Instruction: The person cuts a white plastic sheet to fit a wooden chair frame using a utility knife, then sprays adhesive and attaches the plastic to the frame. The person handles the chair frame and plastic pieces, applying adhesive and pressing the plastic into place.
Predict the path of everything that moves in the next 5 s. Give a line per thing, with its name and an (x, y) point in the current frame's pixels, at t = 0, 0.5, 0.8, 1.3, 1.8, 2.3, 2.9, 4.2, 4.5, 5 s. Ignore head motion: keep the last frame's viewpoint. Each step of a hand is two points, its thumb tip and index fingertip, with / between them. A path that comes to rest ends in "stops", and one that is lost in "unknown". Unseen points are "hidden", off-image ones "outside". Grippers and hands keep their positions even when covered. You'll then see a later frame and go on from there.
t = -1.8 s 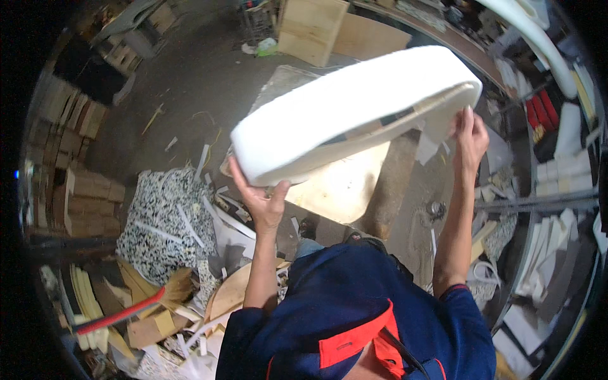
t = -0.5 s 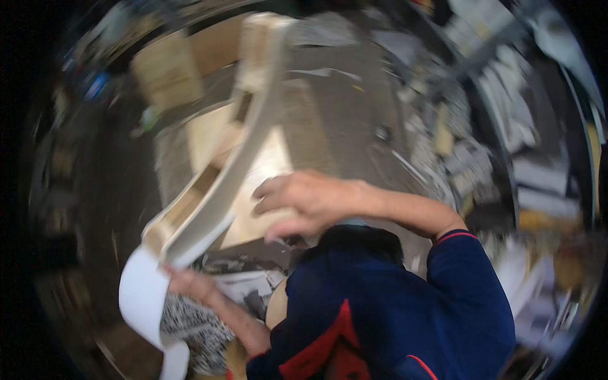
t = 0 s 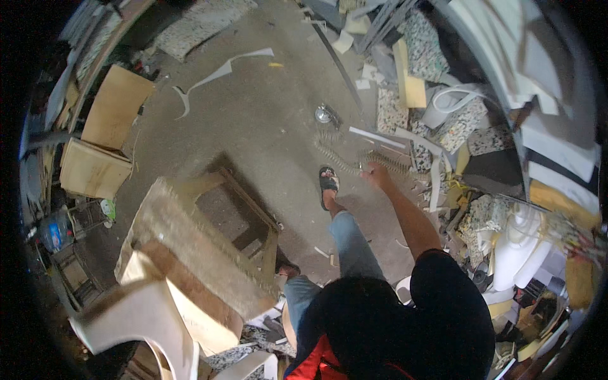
curved wooden chair frame: (143, 318) (158, 341) (153, 373) (175, 270) (158, 337) outside (158, 376) (158, 360) stops
long white foam strip: (249, 366) (234, 370) (227, 372) (219, 374) (186, 366) outside outside (195, 376) (194, 379) outside
metal adhesive spray gun: (327, 116) (327, 109) (328, 111) (318, 186) outside outside outside outside outside outside
left hand: (189, 362)/(186, 356) (263, 323)/(271, 330) (285, 349)/(295, 354) (257, 349)/(263, 349) (215, 378)/(202, 358) outside/(191, 377) outside/(193, 377) outside/(198, 370) outside/(195, 374) outside/(184, 376)
right hand: (360, 175)/(368, 165) (336, 129)/(343, 119) (338, 122)/(345, 118) (343, 184)/(344, 165) outside outside outside outside outside outside

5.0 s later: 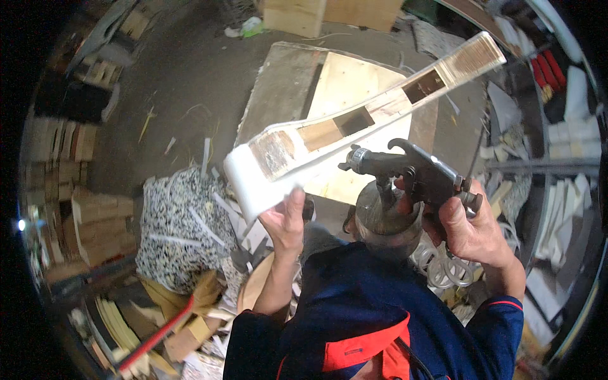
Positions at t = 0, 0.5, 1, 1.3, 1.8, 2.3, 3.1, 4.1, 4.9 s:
curved wooden chair frame: (372, 115) (375, 115) (374, 115) (376, 115) (377, 115) (377, 116) (379, 112) (357, 110) (376, 117)
long white foam strip: (249, 185) (254, 196) (258, 194) (258, 197) (257, 198) (256, 193) (253, 190) (230, 195) (251, 192)
metal adhesive spray gun: (404, 190) (394, 181) (402, 181) (400, 182) (427, 165) (453, 152) (529, 142) (547, 139) (494, 153)
left hand: (299, 190)/(272, 169) (288, 186)/(267, 177) (298, 190)/(272, 175) (297, 191)/(273, 175) (296, 192)/(269, 176) (293, 190)/(279, 178) (290, 189)/(273, 177) (270, 191)/(256, 179) (291, 195)/(276, 175)
right hand: (443, 205)/(406, 188) (424, 171)/(392, 186) (415, 169)/(410, 195) (415, 161)/(408, 189) (432, 145)/(432, 168) (451, 139)/(459, 155) (551, 123)/(535, 145) (562, 111)/(548, 133) (504, 134)/(503, 156)

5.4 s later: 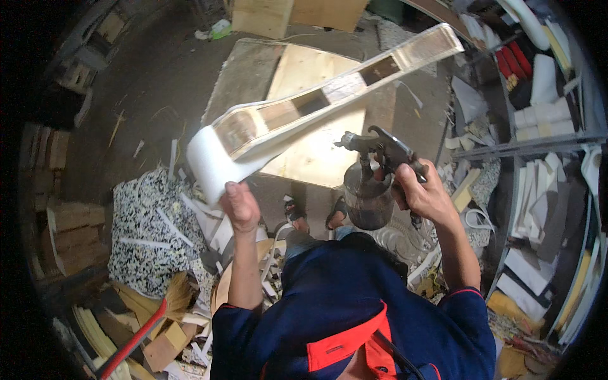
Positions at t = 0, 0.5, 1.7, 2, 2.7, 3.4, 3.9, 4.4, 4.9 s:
curved wooden chair frame: (333, 98) (327, 97) (336, 98) (325, 98) (237, 82) (156, 130) (303, 106) (326, 85) (338, 86)
long white foam strip: (211, 166) (218, 168) (212, 154) (208, 160) (226, 173) (198, 217) (198, 172) (209, 150) (205, 139)
metal adhesive spray gun: (375, 171) (337, 177) (417, 123) (395, 107) (405, 158) (353, 135) hidden hidden hidden
left hand: (229, 184)/(225, 156) (214, 195)/(211, 156) (201, 171)/(199, 141) (195, 170)/(186, 148) (180, 166)/(167, 141) (148, 142)/(125, 146) (179, 186)/(165, 164) (275, 136)/(237, 129) (251, 125)/(200, 135)
right hand: (393, 162)/(384, 178) (363, 173)/(348, 181) (418, 132)/(420, 123) (401, 116)/(403, 106) (405, 161)/(406, 160) (360, 147)/(361, 144) (414, 161)/(413, 163) (286, 158)/(258, 112) (204, 170)/(172, 159)

